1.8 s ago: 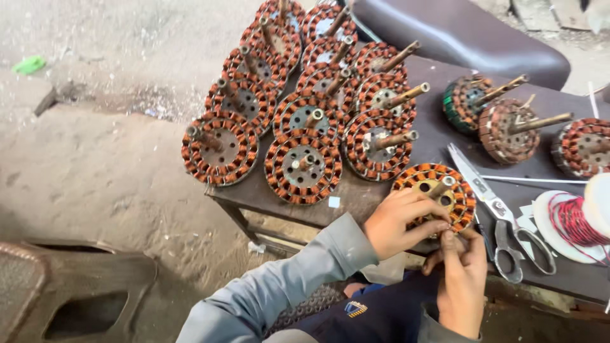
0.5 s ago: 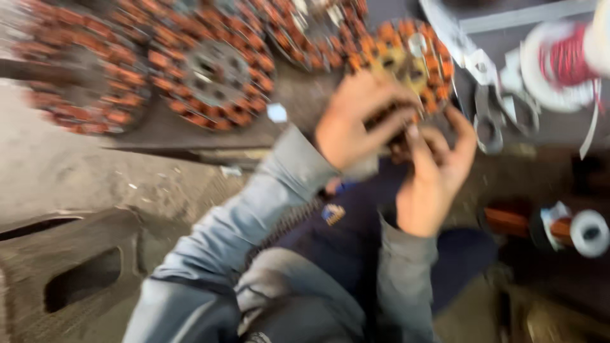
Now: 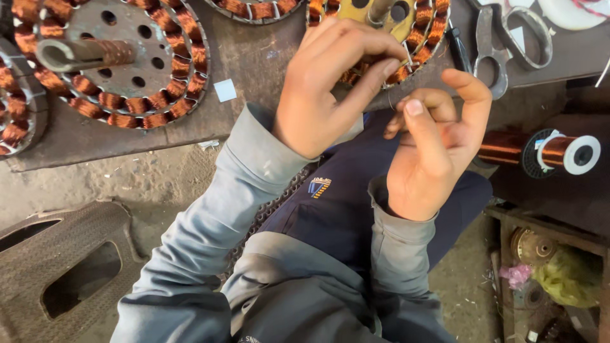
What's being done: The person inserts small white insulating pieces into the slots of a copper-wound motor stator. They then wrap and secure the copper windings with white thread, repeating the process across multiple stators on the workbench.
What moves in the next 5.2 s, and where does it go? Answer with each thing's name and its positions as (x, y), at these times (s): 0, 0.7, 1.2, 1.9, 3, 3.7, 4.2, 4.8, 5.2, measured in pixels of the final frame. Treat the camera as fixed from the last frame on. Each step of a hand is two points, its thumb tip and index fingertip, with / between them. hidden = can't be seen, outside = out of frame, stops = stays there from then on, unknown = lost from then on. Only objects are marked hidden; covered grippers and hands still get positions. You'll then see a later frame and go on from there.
left hand: (390, 66)/(393, 52) (389, 60)/(386, 52) (386, 68)/(396, 61) (406, 72)/(417, 62) (418, 75)/(425, 57) (416, 74)/(434, 51) (425, 98)/(431, 76) (418, 85)/(421, 67) (409, 85)/(417, 68)
right hand: (415, 103)/(450, 78) (410, 107)/(437, 84) (427, 104)/(435, 88) (416, 113)/(420, 108) (440, 69)/(440, 68) (425, 83)/(427, 79) (451, 87)/(442, 71) (444, 93)/(431, 82) (429, 93)/(424, 91)

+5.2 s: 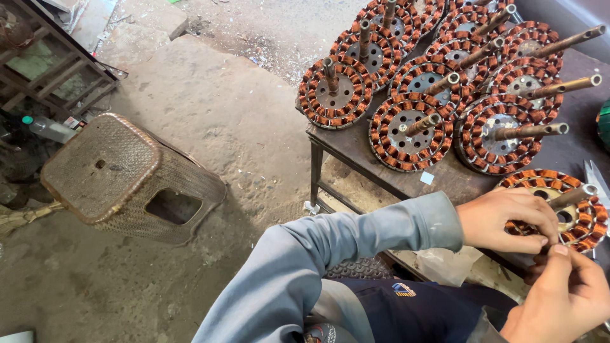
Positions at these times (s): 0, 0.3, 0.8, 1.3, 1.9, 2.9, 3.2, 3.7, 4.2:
right hand: (559, 249)/(555, 247) (559, 252)/(551, 250) (559, 266)/(564, 264) (521, 276)/(530, 271) (529, 261)/(547, 256) (530, 265)/(538, 259) (530, 259)/(535, 256) (518, 254)/(529, 254) (525, 259)/(534, 258)

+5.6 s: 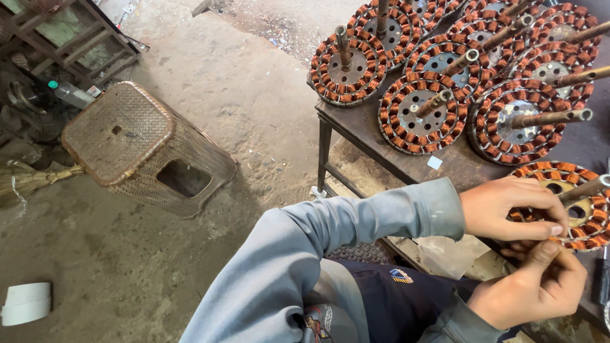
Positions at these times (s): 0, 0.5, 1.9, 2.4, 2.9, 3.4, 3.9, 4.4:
small white square insulating paper: (435, 163) (435, 163) (435, 163) (449, 190) (468, 226) (482, 247) (474, 250) (467, 253)
left hand: (549, 236)/(558, 228) (548, 226)/(557, 225) (413, 176)/(437, 169) (426, 184)/(444, 170) (459, 234)/(473, 225) (472, 249)/(481, 240) (472, 253)/(478, 244) (467, 245)/(471, 238)
right hand: (551, 241)/(542, 244) (587, 278)/(586, 273) unknown

